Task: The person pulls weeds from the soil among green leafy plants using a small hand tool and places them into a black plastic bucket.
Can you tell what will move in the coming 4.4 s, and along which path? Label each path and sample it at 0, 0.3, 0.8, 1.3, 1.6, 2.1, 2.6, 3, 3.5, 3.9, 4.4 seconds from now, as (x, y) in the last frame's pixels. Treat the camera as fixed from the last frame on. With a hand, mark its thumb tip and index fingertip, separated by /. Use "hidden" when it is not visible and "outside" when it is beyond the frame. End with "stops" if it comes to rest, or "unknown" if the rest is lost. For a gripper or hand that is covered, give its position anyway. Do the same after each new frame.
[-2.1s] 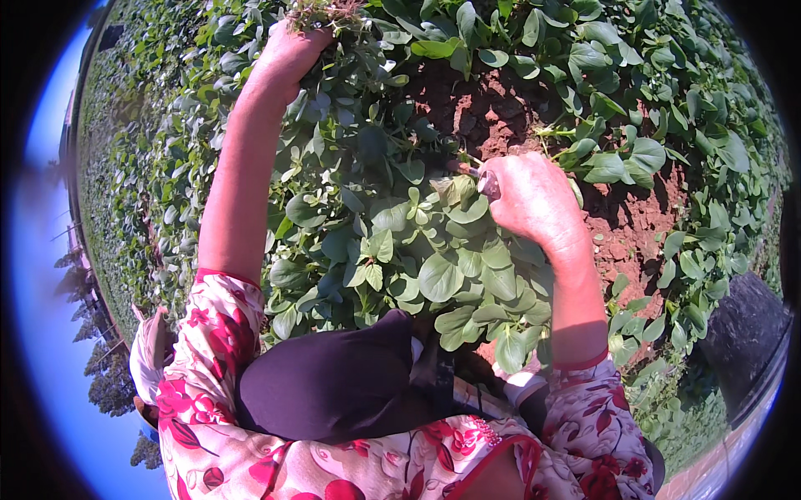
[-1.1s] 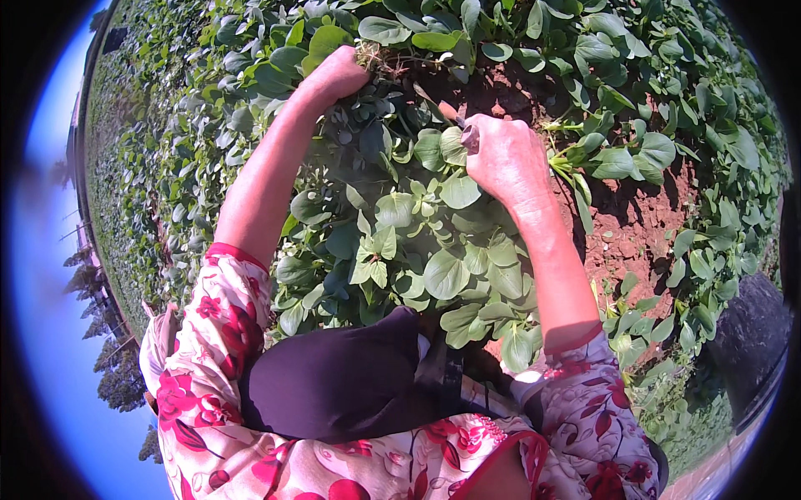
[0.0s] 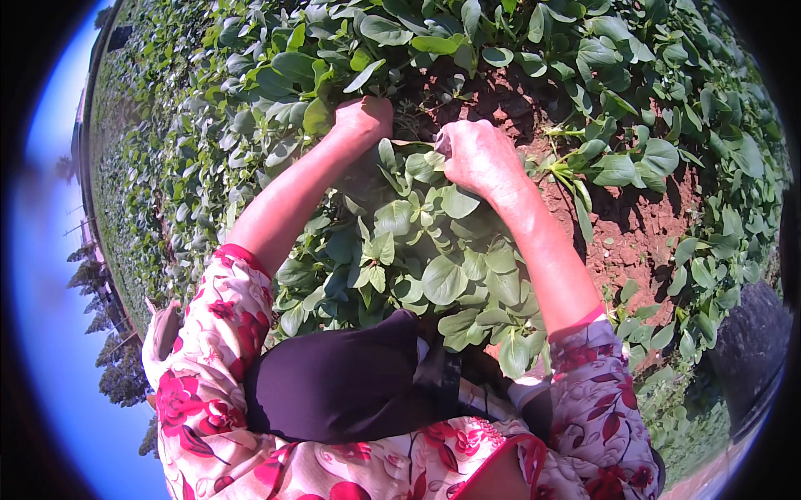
small weeding knife: (438, 144) (433, 142) (427, 155) (419, 172) (416, 197) (432, 181) (424, 179) (410, 164) (425, 182) (427, 187) (416, 160)
bunch of weeds with roots: (400, 119) (394, 110) (373, 109) (339, 106) (363, 119) (385, 137) (354, 131) (375, 132) (329, 120) (325, 129) (351, 123)
left hand: (383, 126)/(375, 118) (387, 127)/(376, 119) (377, 118)/(368, 110) (346, 116)/(347, 119) (380, 130)/(374, 124) (371, 153)/(362, 143) (364, 139)/(361, 131) (373, 152)/(360, 147) (353, 127)/(353, 104) (342, 139)/(349, 104) (346, 127)/(341, 121)
right hand: (453, 156)/(447, 148) (452, 152)/(447, 148) (439, 193)/(438, 179) (432, 222)/(430, 197) (424, 237)/(420, 211) (451, 195)/(447, 188) (446, 203)/(434, 197) (427, 173)/(418, 169) (448, 201)/(438, 190) (465, 217)/(448, 196) (442, 192)/(437, 180)

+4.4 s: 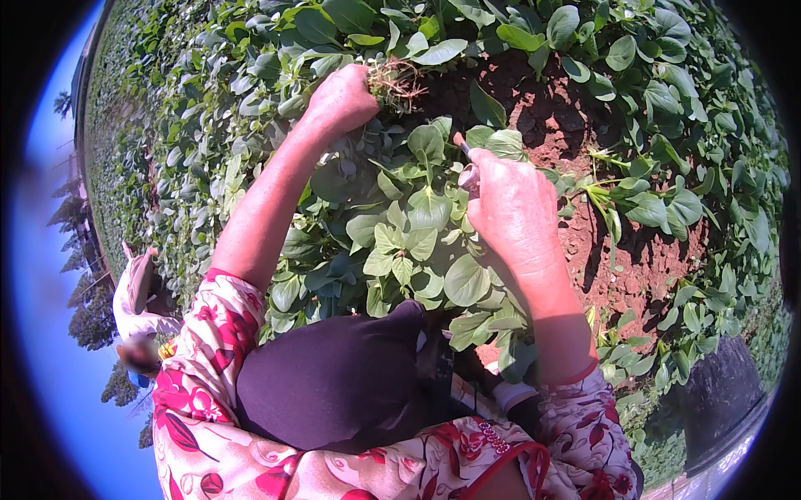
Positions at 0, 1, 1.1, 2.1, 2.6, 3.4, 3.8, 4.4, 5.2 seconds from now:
small weeding knife: (464, 149) (519, 153) (539, 171) (654, 280) (693, 336) (504, 169) (495, 191) (510, 181) (521, 165)
bunch of weeds with roots: (386, 90) (390, 68) (389, 69) hidden hidden hidden hidden hidden hidden
left hand: (385, 94)/(378, 85) (403, 89)/(429, 56) (418, 83)/(442, 50) unknown
right hand: (485, 190)/(482, 176) (555, 185)/(542, 164) (579, 205)/(567, 184) (701, 312)/(703, 301) (693, 374)/(698, 358) (539, 210)/(534, 192) (531, 240)/(527, 214) (533, 220)/(535, 203) (537, 199)/(545, 184)

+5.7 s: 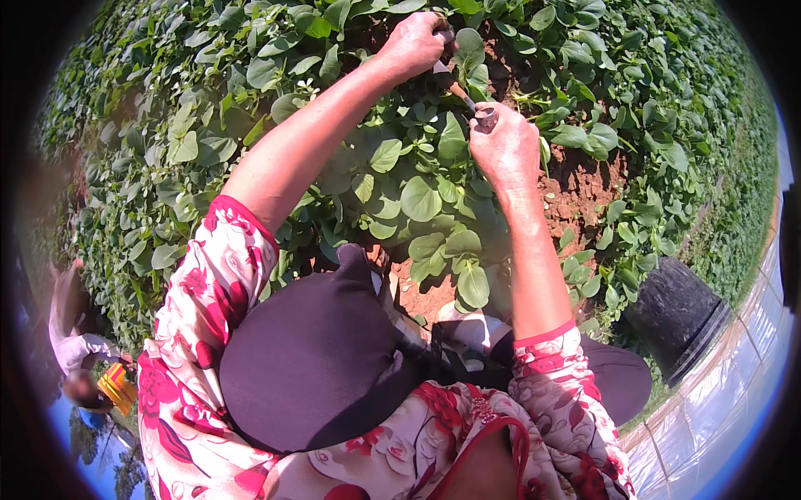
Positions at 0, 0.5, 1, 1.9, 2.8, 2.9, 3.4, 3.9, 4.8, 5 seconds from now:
small weeding knife: (462, 96) (483, 159) (445, 159) (451, 177) (440, 178) (440, 179) (426, 153) (466, 199) (487, 194) (493, 203)
left hand: (450, 41)/(446, 41) (405, 176)/(407, 170) (382, 101)/(389, 99) (392, 115)/(402, 106) (409, 121)/(400, 104) (417, 137)/(406, 108) (409, 105)/(412, 100) (420, 133)/(430, 129) (444, 113)/(448, 111) (431, 136)/(442, 128)
right hand: (475, 123)/(477, 113) (498, 181)/(492, 167) (465, 192)/(459, 177) (462, 193)/(461, 182) (444, 190)/(447, 183) (444, 191)/(445, 184) (429, 188)/(429, 175) (471, 223)/(470, 210) (501, 215)/(508, 203) (503, 225)/(508, 213)

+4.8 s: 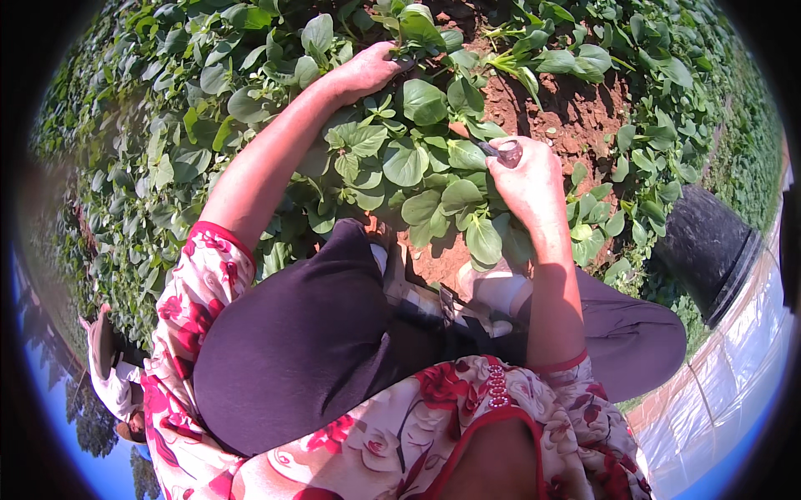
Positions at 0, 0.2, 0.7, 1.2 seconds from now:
left hand: (408, 67)/(414, 64) (403, 93)/(413, 83) (409, 140)/(403, 115) (411, 137)/(417, 120)
right hand: (493, 157)/(498, 144) (497, 168)/(501, 154) (497, 175)/(489, 167) (500, 181)/(493, 173)

